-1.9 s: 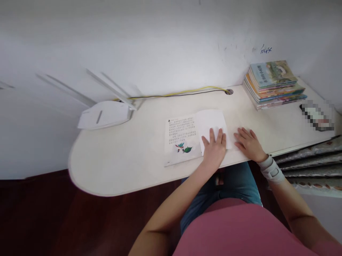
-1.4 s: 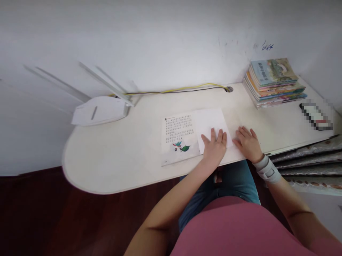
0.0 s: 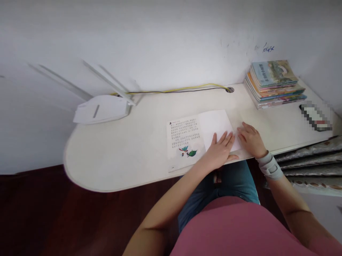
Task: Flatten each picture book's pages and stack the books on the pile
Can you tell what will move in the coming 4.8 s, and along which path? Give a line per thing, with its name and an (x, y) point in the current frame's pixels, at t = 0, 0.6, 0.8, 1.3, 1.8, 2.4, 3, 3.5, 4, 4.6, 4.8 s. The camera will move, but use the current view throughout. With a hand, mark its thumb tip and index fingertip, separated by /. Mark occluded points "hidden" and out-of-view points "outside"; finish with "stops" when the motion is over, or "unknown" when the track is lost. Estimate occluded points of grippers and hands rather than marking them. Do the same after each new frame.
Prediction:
thin picture book with green title page: (201, 139) (203, 140) (203, 140) (204, 142) (204, 141) (206, 139) (210, 137) (212, 136) (213, 135) (205, 135) (205, 134)
left hand: (237, 155)/(236, 137) (233, 148)/(227, 131) (232, 149)/(226, 132) (235, 128)/(230, 115) (235, 130)/(229, 118) (228, 153)/(225, 130) (230, 147)/(225, 125) (228, 148)/(223, 126) (225, 151)/(222, 127) (221, 143)/(216, 123) (213, 147)/(210, 125)
right hand: (239, 135)/(236, 129) (233, 135)/(234, 124) (235, 130)/(237, 118) (235, 128)/(235, 118) (234, 128)/(235, 117) (234, 137)/(233, 120) (241, 139)/(237, 119) unknown

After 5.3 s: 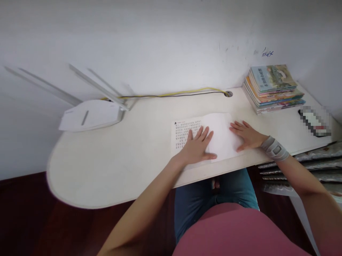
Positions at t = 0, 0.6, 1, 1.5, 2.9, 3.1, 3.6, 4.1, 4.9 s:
thin picture book with green title page: (206, 139) (210, 137) (211, 137) (211, 137) (216, 138) (216, 139) (211, 140) (218, 136) (217, 141)
right hand: (236, 152)/(228, 128) (237, 152)/(229, 129) (237, 148)/(234, 130) (232, 167)/(239, 146) (215, 159)/(221, 139) (215, 160)/(220, 140) (217, 161)/(216, 137) (249, 140)/(247, 131) (207, 150)/(202, 135)

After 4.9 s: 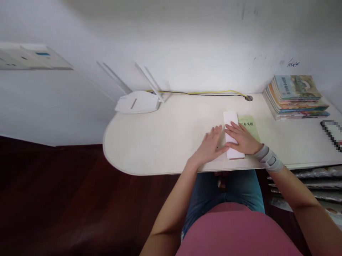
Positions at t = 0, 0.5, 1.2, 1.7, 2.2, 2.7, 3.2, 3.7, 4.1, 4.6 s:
thin picture book with green title page: (235, 137) (234, 136) (235, 137) (235, 139) (236, 139) (234, 139) (232, 140) (231, 141) (228, 140) (228, 140)
left hand: (229, 148)/(221, 125) (213, 142)/(209, 131) (215, 146)/(209, 131) (216, 145)/(206, 130) (217, 146)/(206, 130) (215, 146)/(208, 131) (215, 146)/(209, 131) (232, 161)/(231, 148) (226, 164)/(226, 150) (230, 165)/(231, 155)
right hand: (225, 143)/(222, 130) (216, 138)/(213, 131) (217, 123)/(217, 112) (217, 126)/(220, 120) (216, 126)/(219, 120) (215, 124)/(217, 115) (215, 147)/(218, 131) (225, 122)/(224, 114) (221, 131)/(218, 118) (220, 128)/(218, 116)

